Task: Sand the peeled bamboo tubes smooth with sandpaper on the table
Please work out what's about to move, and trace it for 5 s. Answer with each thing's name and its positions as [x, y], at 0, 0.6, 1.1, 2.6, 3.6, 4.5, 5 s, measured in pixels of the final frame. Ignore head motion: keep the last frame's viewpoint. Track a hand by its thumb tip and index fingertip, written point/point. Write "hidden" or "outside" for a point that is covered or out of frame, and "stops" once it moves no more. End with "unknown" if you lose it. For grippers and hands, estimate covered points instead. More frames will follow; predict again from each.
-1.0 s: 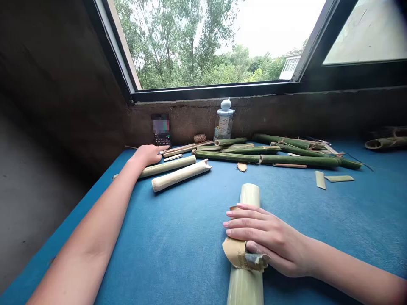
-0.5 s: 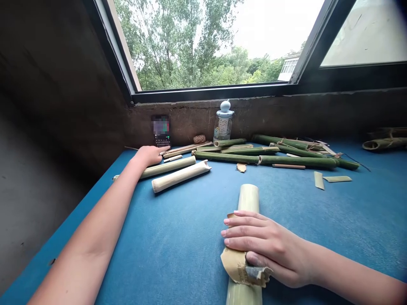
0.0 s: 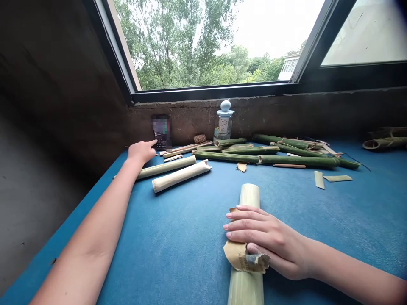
large worn sandpaper sheet: [242, 250] [241, 253] [241, 278] [236, 289] [239, 255] [241, 235] [232, 291]
left hand: [151, 150]/[155, 141] [153, 152]/[158, 144] [154, 151]/[159, 142] [153, 151]/[156, 143] [153, 154]/[156, 148] [158, 156]/[165, 150] [153, 153]/[156, 145]
right hand: [249, 252]/[227, 242] [248, 258]/[226, 247] [250, 284]/[223, 267] [248, 299]/[220, 278] [244, 276]/[220, 262] [243, 249]/[224, 243] [250, 300]/[223, 285]

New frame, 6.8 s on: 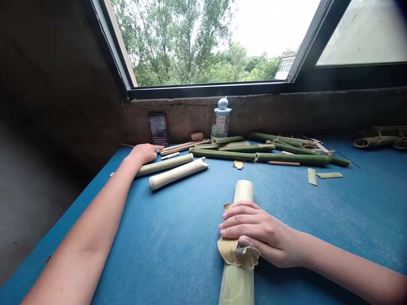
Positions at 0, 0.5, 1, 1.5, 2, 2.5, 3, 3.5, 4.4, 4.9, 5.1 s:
large worn sandpaper sheet: [236, 244] [233, 281] [239, 251] [237, 259] [238, 241] [239, 236] [241, 222] [235, 235] [236, 272] [239, 236] [237, 239]
left hand: [153, 154]/[162, 148] [156, 150]/[164, 136] [156, 149]/[162, 135] [157, 147]/[163, 133] [158, 154]/[166, 147] [157, 152]/[164, 145] [158, 151]/[164, 145] [158, 156]/[166, 148] [154, 154]/[160, 147] stops
right hand: [240, 243]/[221, 240] [249, 304]/[218, 284] [244, 251]/[224, 246] [240, 258]/[219, 252] [242, 238]/[225, 236] [242, 229]/[225, 228] [244, 216]/[229, 217] [237, 247]/[217, 242] [240, 270]/[218, 260] [240, 242]/[222, 241] [243, 241]/[222, 232]

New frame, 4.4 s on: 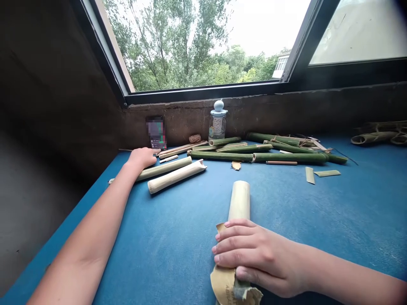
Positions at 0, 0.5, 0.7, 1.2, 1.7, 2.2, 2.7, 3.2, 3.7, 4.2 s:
large worn sandpaper sheet: [232, 274] [236, 239] [234, 241] [232, 271] [234, 267] [225, 286] [233, 254] [231, 261] [234, 251] [237, 209]
left hand: [153, 158]/[159, 151] [154, 157]/[160, 149] [154, 157]/[160, 150] [151, 154]/[153, 144] [152, 153]/[153, 142] [159, 150]/[163, 138] [151, 152]/[151, 143] [156, 152]/[159, 139] [156, 151]/[160, 137] [155, 149]/[149, 146]
right hand: [236, 272]/[215, 263] [237, 245]/[219, 244] [239, 243]/[219, 234] [239, 263]/[215, 252] [238, 266]/[215, 255] outside/[207, 304] [236, 257]/[214, 249] [236, 259]/[214, 251] [238, 242]/[219, 238] [238, 224]/[222, 219]

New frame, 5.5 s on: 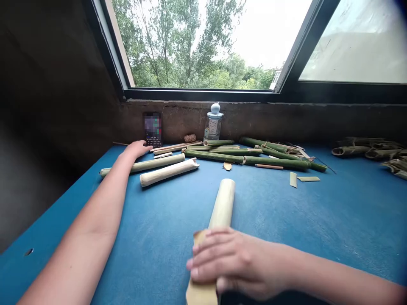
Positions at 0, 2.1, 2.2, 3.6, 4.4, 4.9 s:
wide peeled bamboo tube: [218, 233] [208, 254] [213, 238] [223, 222] [188, 245] [155, 239]
large worn sandpaper sheet: [205, 276] [197, 295] [212, 238] [222, 262] [202, 227] [193, 210]
left hand: [153, 147]/[147, 144] [145, 135]/[145, 148] [146, 137]/[144, 148] [187, 134]/[197, 132] [190, 281]/[173, 250] [142, 261]/[145, 224]
right hand: [214, 294]/[190, 283] outside/[188, 293] [216, 236]/[200, 236] [215, 281]/[216, 272] unknown

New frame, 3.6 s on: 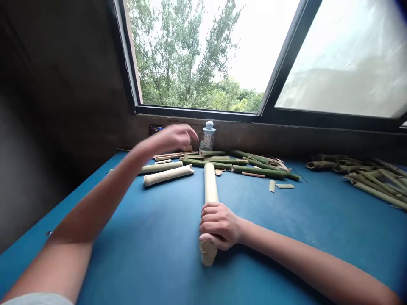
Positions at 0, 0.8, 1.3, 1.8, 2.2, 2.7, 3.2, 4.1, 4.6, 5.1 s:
wide peeled bamboo tube: [210, 207] [184, 218] [158, 224] [167, 213] [169, 221] [172, 208] [167, 200] [173, 208] [166, 216] [171, 215]
large worn sandpaper sheet: [209, 239] [195, 213] [188, 201] [187, 182] [193, 185] [216, 172] [245, 169] [253, 173] stops
small sandpaper scrap: [218, 172] [218, 172] [218, 172] [218, 172] [218, 172] [218, 172] [218, 172] [220, 161] [190, 195] [196, 188]
left hand: [187, 144]/[194, 144] [185, 240]/[173, 223] [147, 239]/[150, 212] [155, 242]/[168, 230] [169, 276]/[182, 275] [151, 221]/[160, 215] [151, 212]/[147, 211] [157, 229]/[162, 212] [159, 226]/[156, 229] [157, 233]/[160, 220]

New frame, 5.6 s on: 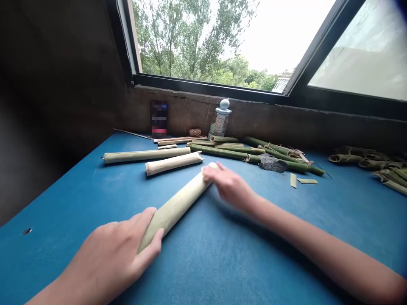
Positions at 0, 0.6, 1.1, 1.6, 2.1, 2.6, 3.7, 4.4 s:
wide peeled bamboo tube: [180, 203] [180, 207] [180, 211] [182, 212] [185, 209] stops
small sandpaper scrap: [207, 175] [199, 180] [201, 177] [194, 199] [198, 186] [208, 185] [248, 158] [242, 193]
short notched peeled bamboo tube: [174, 163] [174, 163] [174, 163] [174, 163] [174, 163] [174, 163] [174, 163] [209, 233]
right hand: [217, 186]/[196, 181] [212, 184]/[194, 176] [212, 191]/[192, 188] [212, 203]/[193, 195] [212, 198]/[192, 195] [215, 199]/[197, 189] [242, 154]/[243, 147] [247, 200]/[238, 197]

